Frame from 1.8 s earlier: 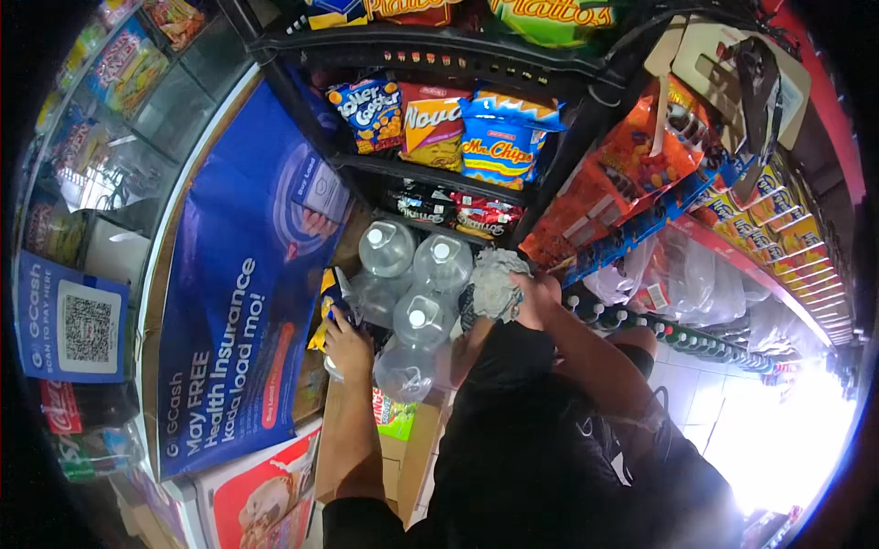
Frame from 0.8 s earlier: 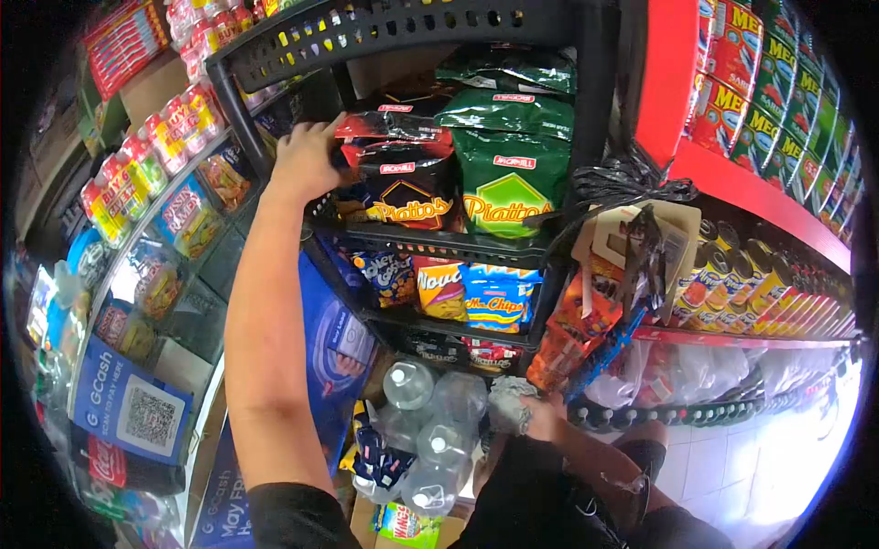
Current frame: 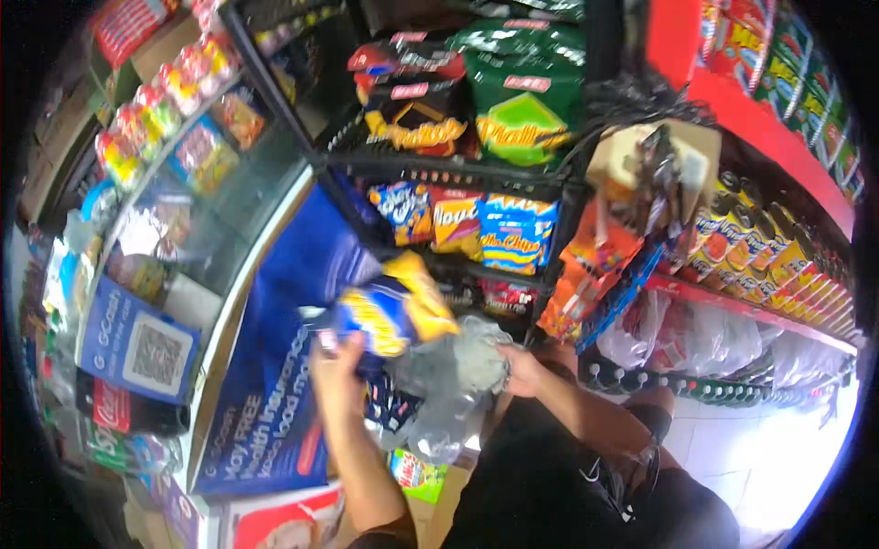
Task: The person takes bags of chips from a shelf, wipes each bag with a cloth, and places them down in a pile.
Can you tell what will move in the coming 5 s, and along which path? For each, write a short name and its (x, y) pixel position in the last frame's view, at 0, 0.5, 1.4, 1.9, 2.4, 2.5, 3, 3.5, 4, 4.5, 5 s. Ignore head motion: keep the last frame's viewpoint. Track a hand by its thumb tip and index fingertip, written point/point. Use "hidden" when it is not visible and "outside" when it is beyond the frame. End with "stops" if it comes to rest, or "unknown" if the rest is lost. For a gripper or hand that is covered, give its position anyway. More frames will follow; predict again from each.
grey cloth: (481, 357) (513, 332) (442, 369) (432, 364) (445, 351) (462, 332) (437, 355) (499, 334) (504, 359) (465, 329) (430, 375)
blue Piattos chip bag: (389, 310) (469, 352) (457, 353) (449, 354) (427, 366) (437, 362) (417, 376) (447, 365) (458, 380) (432, 366) (442, 389)
left hand: (357, 334)/(341, 321) (423, 371)/(425, 367) (429, 378)/(434, 360) (439, 387)/(438, 368) (397, 379)/(408, 362) (403, 383)/(417, 366) (395, 389)/(401, 374) (393, 393)/(400, 383) (429, 422)/(451, 389) (397, 376)/(404, 376) (402, 390)/(418, 391)
right hand: (498, 346)/(479, 351) (505, 336)/(485, 336) (447, 398)/(427, 364) (433, 386)/(425, 361) (448, 380)/(442, 348) (453, 357)/(446, 329) (435, 371)/(430, 347) (501, 323)/(473, 328) (490, 341)/(473, 352) (466, 352)/(463, 341) (435, 380)/(433, 353)

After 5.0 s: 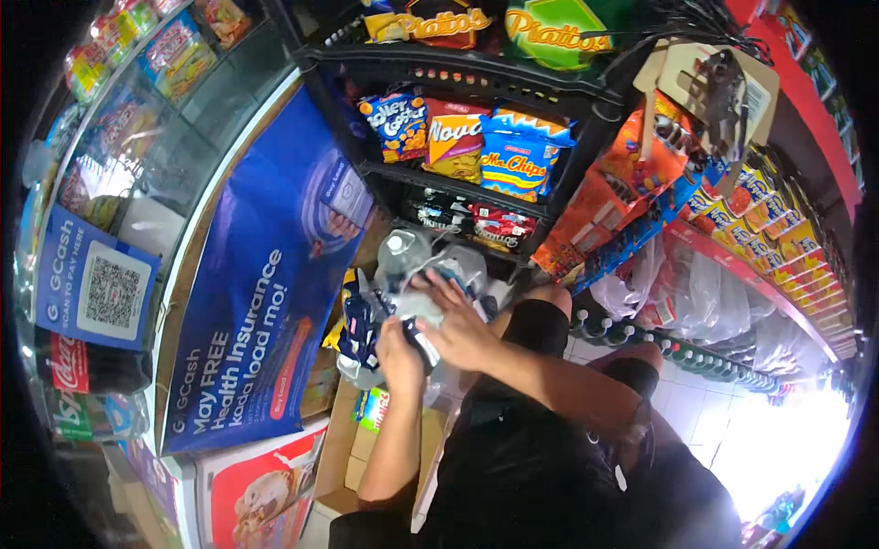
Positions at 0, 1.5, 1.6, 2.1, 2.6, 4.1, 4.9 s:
grey cloth: (420, 305) (497, 297) (494, 296) (496, 288) (495, 293) (466, 284) (535, 270)
blue Piattos chip bag: (429, 323) hidden hidden (377, 260) (377, 260) hidden hidden
blue Piattos chip bag: (382, 21) (382, 21) (382, 21) (376, 14) hidden (375, 239) (459, 275)
left hand: (387, 321)/(405, 323) (396, 229)/(368, 215) (384, 189)/(361, 173) outside (370, 11)/outside (271, 252)/(279, 263) (406, 273)/(415, 294)
right hand: (426, 310)/(424, 279) (514, 284)/(502, 275) (511, 279)/(497, 272) (512, 277)/(508, 273) (511, 280)/(503, 280) (482, 254)/(452, 256) (519, 269)/(500, 267)

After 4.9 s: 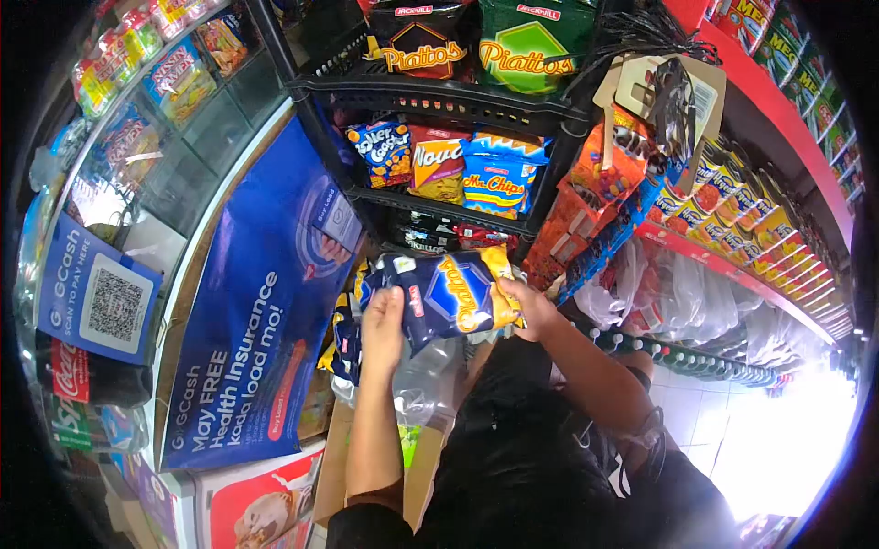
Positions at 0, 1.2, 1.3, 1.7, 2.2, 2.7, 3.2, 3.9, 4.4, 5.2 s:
grey cloth: (518, 281) (609, 352) (617, 348) (634, 351) (633, 353) (642, 360) (623, 354) (650, 375) (661, 356) (650, 369)
blue Piattos chip bag: (446, 292) (595, 355) (585, 347) (590, 361) (586, 359) (595, 348) (610, 349) (598, 361) (616, 351) (613, 343)
left hand: (396, 289)/(405, 309) (582, 337)/(588, 341) (586, 340)/(592, 343) (596, 358)/(594, 364) (592, 347)/(597, 351) (601, 341)/(608, 343) (595, 336)/(600, 335) (627, 352)/(655, 332) (633, 347)/(631, 328) (616, 319)/(618, 327)
right hand: (502, 281)/(484, 282) (601, 378)/(606, 353) (611, 369)/(619, 346) (630, 350)/(627, 345) (628, 355)/(624, 351) (631, 368)/(643, 350) (618, 376)/(629, 348) (645, 367)/(628, 366) (646, 371)/(649, 357) (661, 375)/(649, 360)

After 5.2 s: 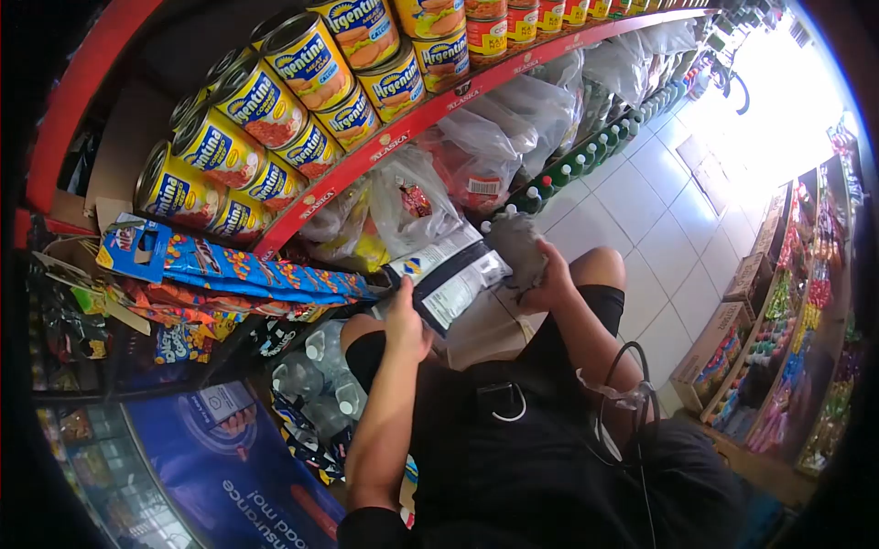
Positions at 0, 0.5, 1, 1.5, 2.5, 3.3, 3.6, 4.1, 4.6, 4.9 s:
grey cloth: (516, 248) (533, 251) (522, 252) (538, 255) (529, 265) (486, 284) (483, 298) (535, 276) (539, 277) (474, 278)
blue Piattos chip bag: (448, 274) (389, 316) (288, 436) (321, 380) stops
blue Piattos chip bag: hidden hidden hidden hidden hidden (236, 423) (393, 305) (474, 291) (475, 291) (476, 308)
left hand: (405, 276)/(424, 270) (322, 338)/(348, 321) (256, 454)/(265, 442) (332, 383)/(309, 382) (97, 289)/(101, 287) (224, 431)/(220, 420) (398, 320)/(381, 307) (417, 306)/(421, 303) (426, 296)/(421, 306) (457, 298)/(454, 305)
right hand: (532, 242)/(508, 241) (558, 240)/(531, 229) (543, 239)/(514, 234) (560, 242)/(536, 237) (549, 245)/(522, 238) (513, 269)/(484, 264) (501, 270)/(456, 276) (522, 286)/(500, 285) (535, 273)/(518, 275) (486, 302)/(478, 273)

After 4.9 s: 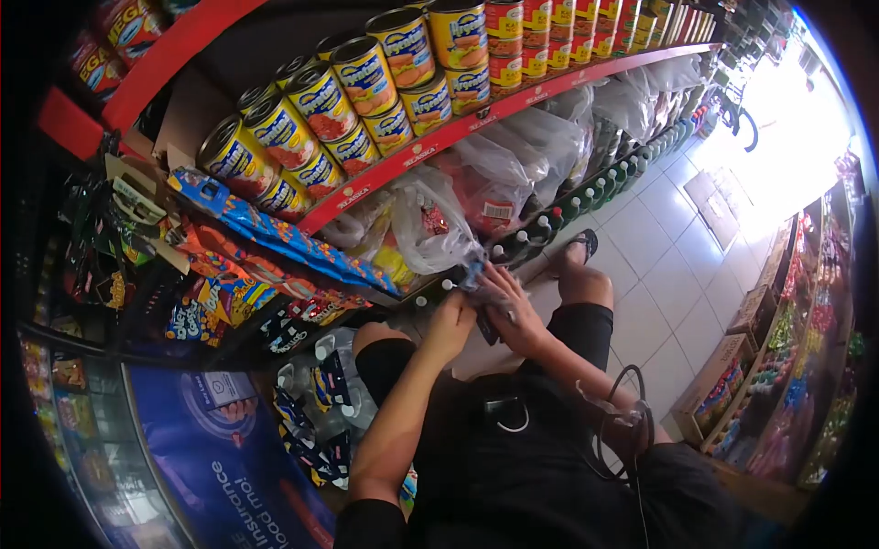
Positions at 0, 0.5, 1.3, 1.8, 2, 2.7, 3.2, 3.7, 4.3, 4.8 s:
grey cloth: (483, 281) (476, 280) (468, 310) (468, 257) (479, 258) (522, 269) (529, 279) (481, 265) (518, 249) (535, 263)
blue Piattos chip bag: (483, 309) (482, 306) (460, 283) (456, 304) (457, 304) (452, 278) (476, 304) (470, 303) (470, 281) (390, 295)
left hand: (467, 298)/(463, 305) (459, 304)/(467, 288) (426, 290)/(434, 293) (435, 314)/(444, 314) (433, 313)/(444, 317) (401, 297)/(413, 288) (441, 325)/(476, 276) (453, 285)/(453, 277) (429, 281)/(444, 271) (328, 304)/(344, 294)
right hand: (493, 304)/(488, 277) (474, 307)/(468, 277) (479, 335)/(466, 302) (462, 283)/(465, 259) (475, 269)/(471, 257) (524, 265)/(506, 262) (523, 273)/(506, 282) (491, 293)/(487, 257) (513, 266)/(506, 250) (559, 250)/(530, 242)

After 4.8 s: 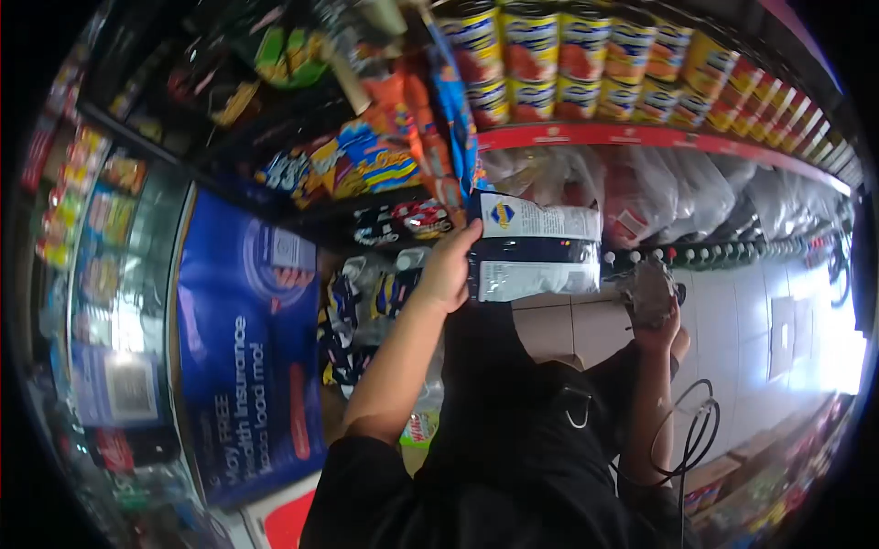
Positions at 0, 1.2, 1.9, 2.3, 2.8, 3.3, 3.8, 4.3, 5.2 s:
grey cloth: (651, 291) (636, 288) (647, 287) (648, 286) (646, 295) (649, 294) (623, 295) (601, 320) (572, 312)
blue Piattos chip bag: (536, 248) (371, 267) (375, 278) stops
black and red Piattos chip bag: (227, 93) (227, 93) (227, 93) (227, 93) (230, 90) (203, 90) (364, 249) (567, 314) (562, 335)
left hand: (474, 225)/(491, 223) (370, 281)/(362, 263) (326, 216)/(328, 224) (159, 109)/(175, 101) (174, 69)/(182, 70) (142, 98)/(153, 95) (290, 278)/(291, 260) (581, 328)/(583, 316) (557, 343)/(566, 328)
right hand: (677, 293)/(656, 270) (663, 287)/(640, 271) (670, 291)/(653, 272) (678, 289)/(659, 272) (671, 294)/(654, 271) (673, 297)/(654, 273) (646, 290)/(624, 281) (599, 343)/(614, 301) (569, 338)/(574, 299)

